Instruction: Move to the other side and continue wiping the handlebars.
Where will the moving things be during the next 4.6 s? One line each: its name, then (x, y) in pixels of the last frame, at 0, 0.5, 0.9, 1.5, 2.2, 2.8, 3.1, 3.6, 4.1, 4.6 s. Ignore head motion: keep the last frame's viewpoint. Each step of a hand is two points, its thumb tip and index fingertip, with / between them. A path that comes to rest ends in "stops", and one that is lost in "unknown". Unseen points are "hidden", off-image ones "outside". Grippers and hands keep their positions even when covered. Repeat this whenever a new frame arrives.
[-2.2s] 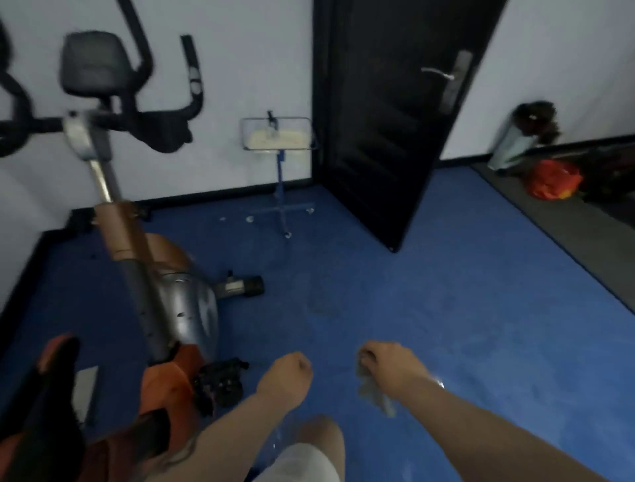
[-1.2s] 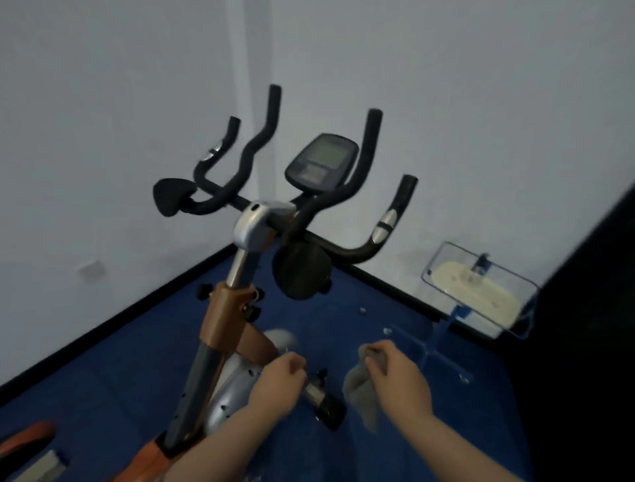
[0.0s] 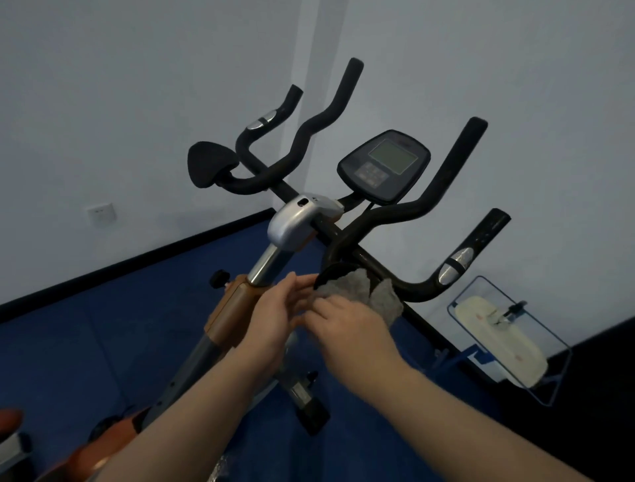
gray cleaning rag: (359, 293) (344, 277) (363, 295) (362, 295) (344, 284) (417, 266) (395, 262) (366, 256) (418, 272) (459, 237)
left hand: (294, 274)/(322, 281) (333, 246)/(340, 258) (332, 249)/(342, 252) (327, 249)/(339, 255) (305, 278)/(325, 273) (361, 257)/(364, 249) (357, 258)/(355, 253) (360, 259)/(358, 255) (403, 247)/(405, 244) (408, 248)/(404, 254)
right hand: (315, 349)/(305, 331) (348, 264)/(343, 259) (376, 279)/(378, 295) (374, 280)/(379, 293) (333, 329)/(335, 312) (417, 276)/(412, 275) (365, 255)/(365, 254) (367, 269)/(364, 248) (433, 266)/(431, 272) (469, 223)/(473, 227)

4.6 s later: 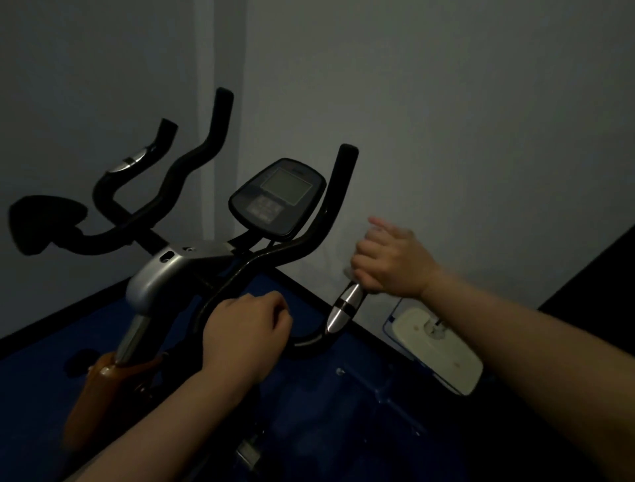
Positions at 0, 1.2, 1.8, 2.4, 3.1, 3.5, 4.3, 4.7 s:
gray cleaning rag: (350, 272) (368, 272) (249, 333) (265, 288) (186, 304) hidden hidden (299, 241)
left hand: (286, 299)/(287, 305) (283, 300)/(281, 306) (195, 318)/(198, 309) (174, 318)/(186, 320) (169, 317)/(173, 334) (159, 323)/(177, 332) (222, 281)/(223, 265) (198, 285)/(216, 278)
right hand: (356, 257)/(364, 259) (351, 277)/(380, 253) (248, 323)/(247, 311) (253, 258)/(249, 244) (203, 319)/(182, 313) (178, 312)/(179, 306) (303, 195)/(308, 199) (303, 216)/(298, 215)

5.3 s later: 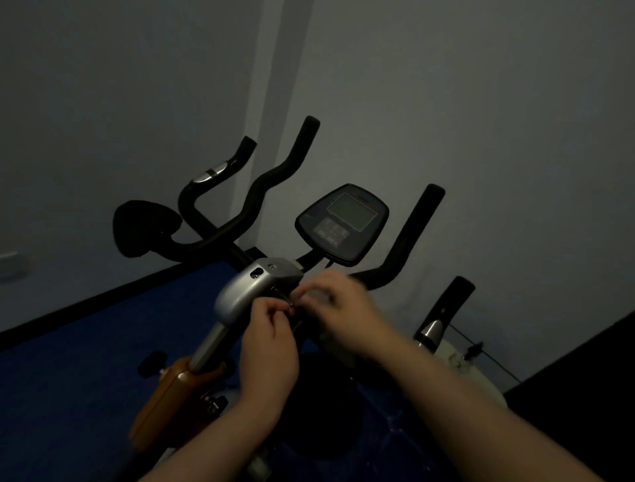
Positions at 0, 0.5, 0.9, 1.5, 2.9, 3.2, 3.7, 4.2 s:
gray cleaning rag: (322, 303) (400, 268) (429, 180) (393, 237) (447, 212) (436, 184) (433, 189) (432, 239)
left hand: (279, 308)/(292, 308) (316, 290)/(323, 290) (363, 265)/(359, 267) (362, 269)/(362, 269) (364, 264)/(363, 274) stops
right hand: (307, 291)/(295, 291) (398, 223)/(389, 219) (435, 212)/(423, 192) (376, 250)/(367, 251) (434, 202)/(433, 212) (431, 187)/(440, 183) (439, 183)/(440, 175) (428, 232)/(420, 235)

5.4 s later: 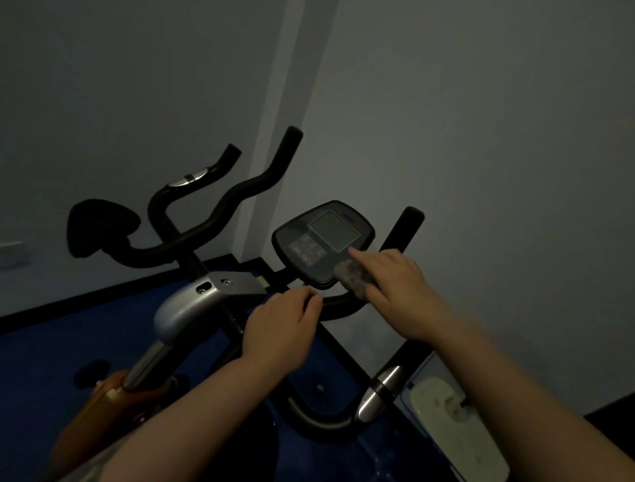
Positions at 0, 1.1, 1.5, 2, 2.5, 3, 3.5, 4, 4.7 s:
gray cleaning rag: (352, 276) (361, 275) (354, 295) (292, 302) (241, 301) (233, 307) (238, 313) (297, 354) (287, 369)
left hand: (318, 291)/(318, 301) (317, 292)/(321, 295) (271, 307)/(279, 301) (210, 350)/(231, 338) (203, 352)/(223, 347) (197, 353)/(219, 350) (198, 353)/(219, 352) (209, 364)/(227, 357) (247, 392)/(257, 375)
right hand: (359, 275)/(346, 247) (351, 267)/(360, 259) (344, 271)/(346, 270) (275, 300)/(282, 297) (216, 323)/(227, 297) (217, 318)/(233, 298) (224, 327)/(232, 309) (278, 364)/(280, 346) (291, 378)/(281, 354)

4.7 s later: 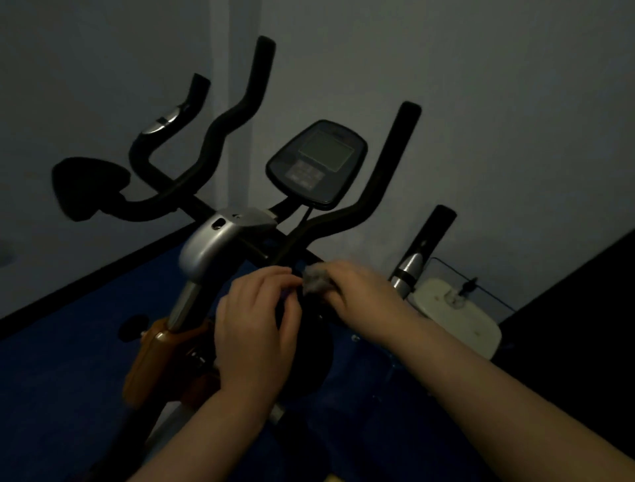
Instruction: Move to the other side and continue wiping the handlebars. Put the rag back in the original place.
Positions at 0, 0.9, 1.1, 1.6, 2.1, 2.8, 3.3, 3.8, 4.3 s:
gray cleaning rag: (316, 279) (403, 248) (414, 228) (453, 215) (344, 311) (324, 286) (351, 357) (475, 453) (528, 434)
left hand: (293, 295)/(296, 282) (362, 283)/(350, 291) (360, 282)/(348, 293) (360, 277)/(346, 287) (269, 299)/(272, 290) (218, 314)/(249, 311) (238, 357)/(254, 333) (406, 459)/(405, 466) (483, 415)/(484, 419)
right hand: (321, 286)/(307, 269) (398, 253)/(400, 249) (405, 225)/(413, 221) (438, 221)/(448, 213) (354, 316)/(337, 288) (327, 275)/(316, 276) (350, 350)/(333, 345) (466, 448)/(461, 444) (523, 428)/(520, 425)

